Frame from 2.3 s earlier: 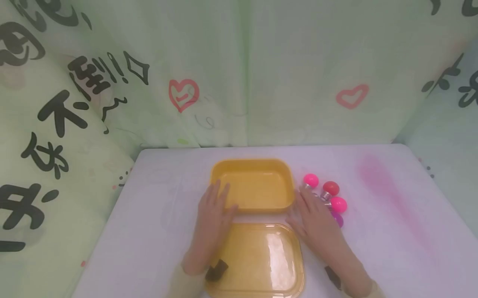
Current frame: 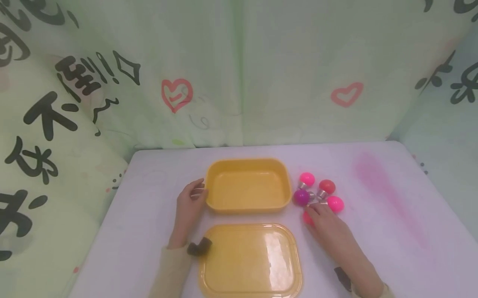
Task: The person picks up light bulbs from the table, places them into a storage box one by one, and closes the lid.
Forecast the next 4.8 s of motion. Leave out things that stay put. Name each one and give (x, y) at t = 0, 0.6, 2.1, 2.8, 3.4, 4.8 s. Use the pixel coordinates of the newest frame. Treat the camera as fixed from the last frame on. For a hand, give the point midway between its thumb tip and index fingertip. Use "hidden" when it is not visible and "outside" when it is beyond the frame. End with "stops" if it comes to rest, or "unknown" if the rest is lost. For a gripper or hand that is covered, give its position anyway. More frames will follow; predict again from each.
neon coral light bulb: (308, 218) (307, 217) (290, 197) (270, 192) (259, 191) (251, 191)
right hand: (310, 216) (309, 215) (291, 197) (273, 192) (262, 190) (256, 187)

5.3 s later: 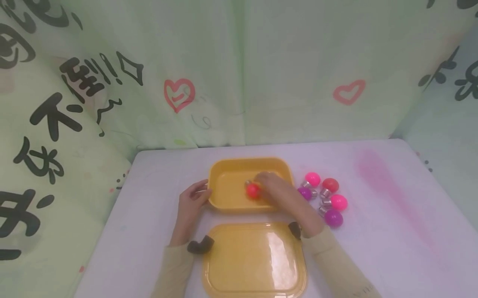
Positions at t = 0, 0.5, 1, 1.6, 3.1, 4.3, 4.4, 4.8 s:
purple light bulb: (305, 194) hidden hidden hidden (301, 193) (295, 181) (293, 181) (283, 181)
right hand: (262, 186) (270, 184) (285, 185) (294, 187) (302, 195) (297, 185) (295, 185) (287, 184)

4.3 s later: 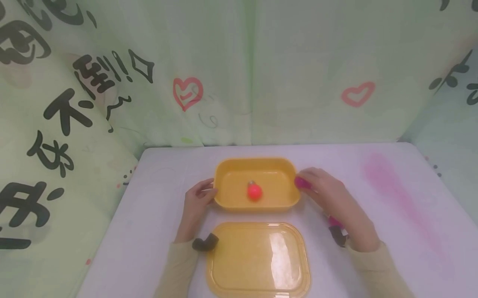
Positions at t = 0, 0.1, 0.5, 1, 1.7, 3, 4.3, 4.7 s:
purple light bulb: (302, 182) (299, 182) (289, 181) (280, 184) (274, 188) stops
right hand: (303, 186) (301, 186) (293, 184) (281, 189) (275, 189) (275, 187) (298, 179) (304, 179)

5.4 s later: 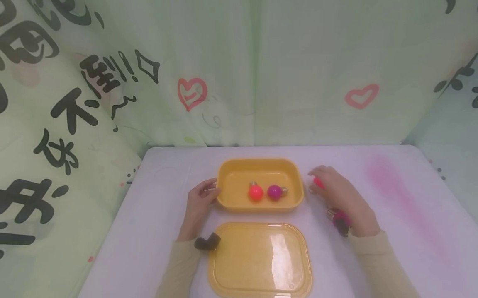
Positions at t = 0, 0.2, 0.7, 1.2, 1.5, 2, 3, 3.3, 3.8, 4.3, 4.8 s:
pink light bulb: (318, 182) (318, 182) (318, 183) (317, 184) (316, 183) (316, 179) (306, 178) (300, 180) (292, 185) (286, 189) (283, 190)
right hand: (315, 181) (316, 181) (317, 182) (316, 184) (315, 182) (317, 178) (306, 181) (301, 184) (293, 186) (287, 192) (285, 192)

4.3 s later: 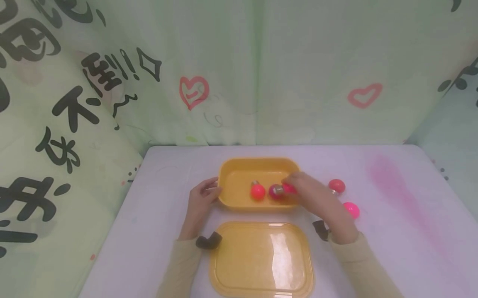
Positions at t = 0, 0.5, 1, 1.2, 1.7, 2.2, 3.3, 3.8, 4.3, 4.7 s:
pink light bulb: (288, 189) (285, 190) (282, 191) (281, 191) (283, 201) stops
right hand: (288, 191) (287, 192) (280, 194) (279, 194) (285, 187) (297, 183) (319, 179) (327, 182) (332, 183) (334, 186)

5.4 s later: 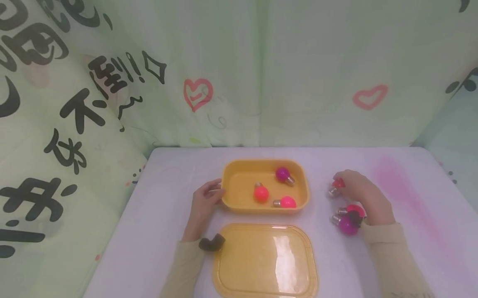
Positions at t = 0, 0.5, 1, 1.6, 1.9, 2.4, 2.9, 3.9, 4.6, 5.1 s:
red light bulb: (338, 185) (338, 182) (332, 177) (320, 179) (314, 177) (301, 177) (292, 182) (284, 187) stops
right hand: (341, 184) (339, 183) (332, 180) (320, 182) (314, 181) (304, 182) (288, 181) (284, 188) (285, 186) (292, 189)

